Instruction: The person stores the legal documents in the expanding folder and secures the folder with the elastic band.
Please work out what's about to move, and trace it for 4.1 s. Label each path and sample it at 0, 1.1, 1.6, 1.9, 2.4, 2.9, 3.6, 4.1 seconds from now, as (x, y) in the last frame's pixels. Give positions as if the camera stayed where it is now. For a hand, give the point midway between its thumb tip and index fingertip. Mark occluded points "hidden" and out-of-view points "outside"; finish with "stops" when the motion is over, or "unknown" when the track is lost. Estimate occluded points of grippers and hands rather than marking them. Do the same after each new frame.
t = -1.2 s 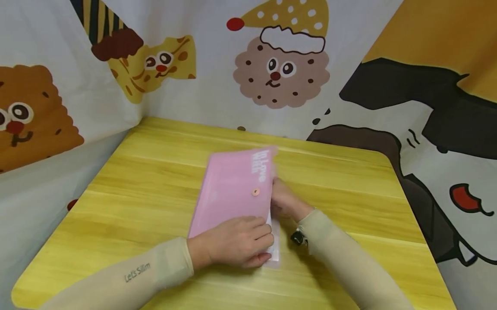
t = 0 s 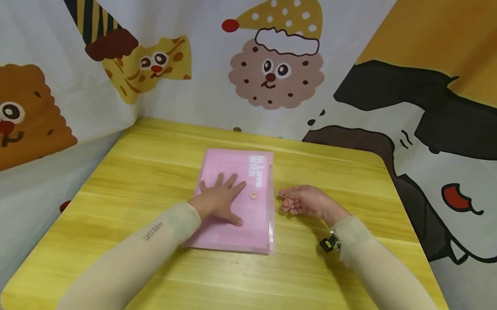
thin pink elastic band: (283, 198) (280, 209) (277, 211) (268, 198) (255, 196) hidden hidden hidden
right hand: (283, 196) (279, 199) (275, 209) (265, 200) (254, 199) (254, 196) (248, 191) (247, 191)

